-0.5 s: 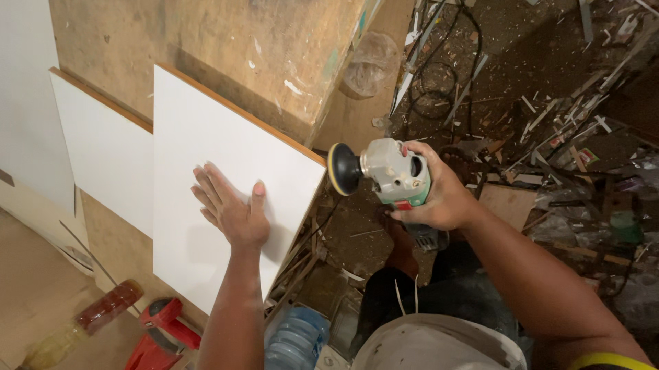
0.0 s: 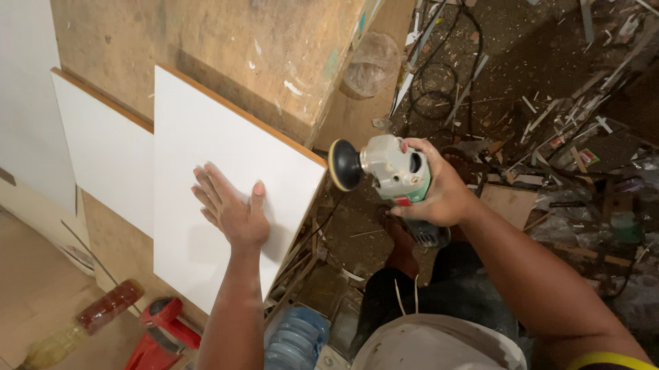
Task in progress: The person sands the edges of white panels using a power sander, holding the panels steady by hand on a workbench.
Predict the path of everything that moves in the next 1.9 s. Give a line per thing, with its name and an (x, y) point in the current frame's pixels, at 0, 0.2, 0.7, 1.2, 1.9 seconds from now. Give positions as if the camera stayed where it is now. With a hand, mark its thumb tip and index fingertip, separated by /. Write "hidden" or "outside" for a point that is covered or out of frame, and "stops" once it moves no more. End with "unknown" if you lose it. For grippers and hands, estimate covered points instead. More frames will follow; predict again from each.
green and grey power sander: (397, 176) (398, 173) (398, 174) (482, 218) (453, 340)
large white panel with wood-grain back: (229, 185) (229, 185) (233, 186) (217, 224) (61, 295)
left hand: (261, 184)/(207, 167) (262, 184)/(207, 168) (262, 183)/(208, 167) (296, 265)/(253, 241) outside/(6, 302)
right hand: (389, 213)/(400, 149) (390, 209)/(400, 148) (393, 208)/(404, 146) (459, 238)/(504, 188) (436, 336)/(481, 333)

